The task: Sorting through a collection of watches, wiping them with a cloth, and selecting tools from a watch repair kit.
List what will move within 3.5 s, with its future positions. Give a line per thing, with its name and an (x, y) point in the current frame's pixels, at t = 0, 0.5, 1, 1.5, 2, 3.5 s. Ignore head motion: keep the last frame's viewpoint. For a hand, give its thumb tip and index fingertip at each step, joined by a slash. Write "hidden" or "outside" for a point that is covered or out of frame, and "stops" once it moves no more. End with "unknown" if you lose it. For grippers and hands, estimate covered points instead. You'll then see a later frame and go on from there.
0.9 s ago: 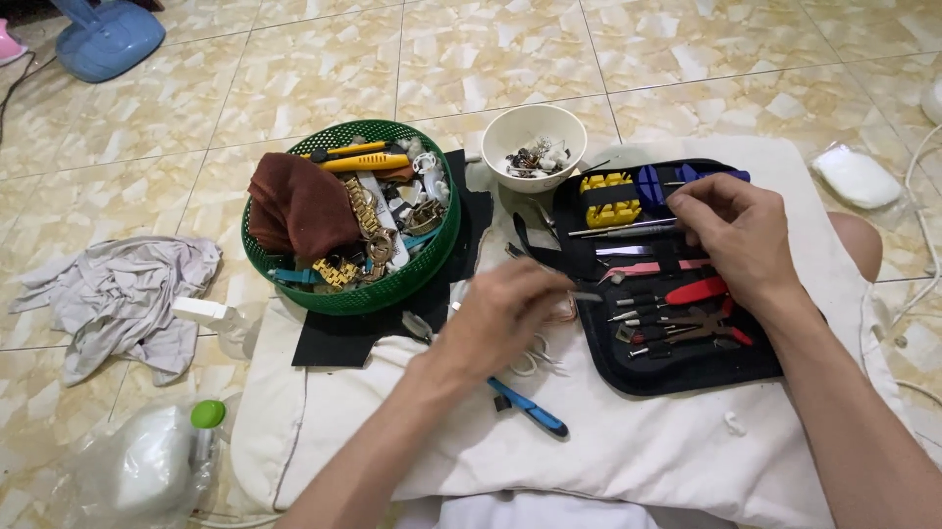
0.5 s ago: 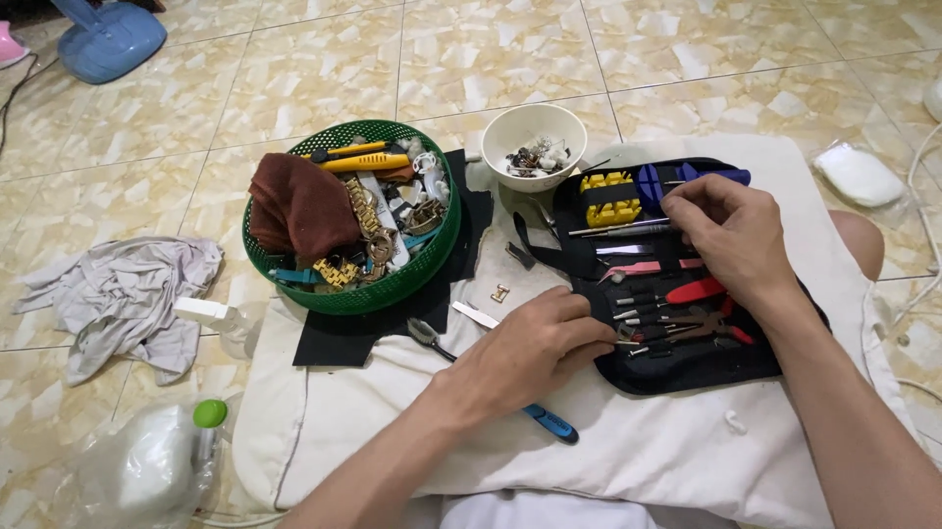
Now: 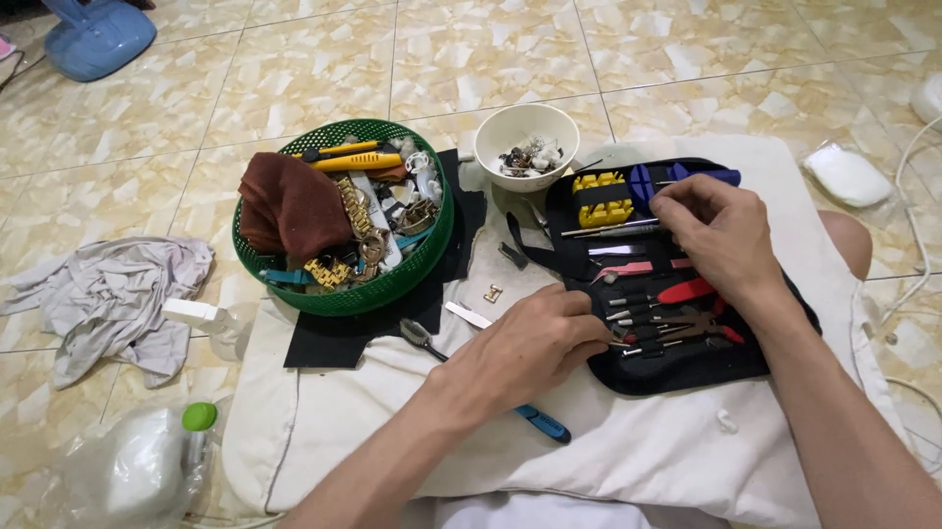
small metal screwdriver: (620, 344) (640, 345) (623, 337) stops
left hand: (606, 347)/(610, 342) (623, 350)/(622, 347) (610, 329)/(600, 321) (619, 341)/(607, 334) (614, 335)/(605, 343) (548, 211)/(541, 211)
right hand: (657, 202)/(651, 205) (654, 206)/(654, 206) (667, 205)/(667, 206) (659, 202)/(655, 197) (710, 186)/(707, 195) (644, 215)/(641, 219)

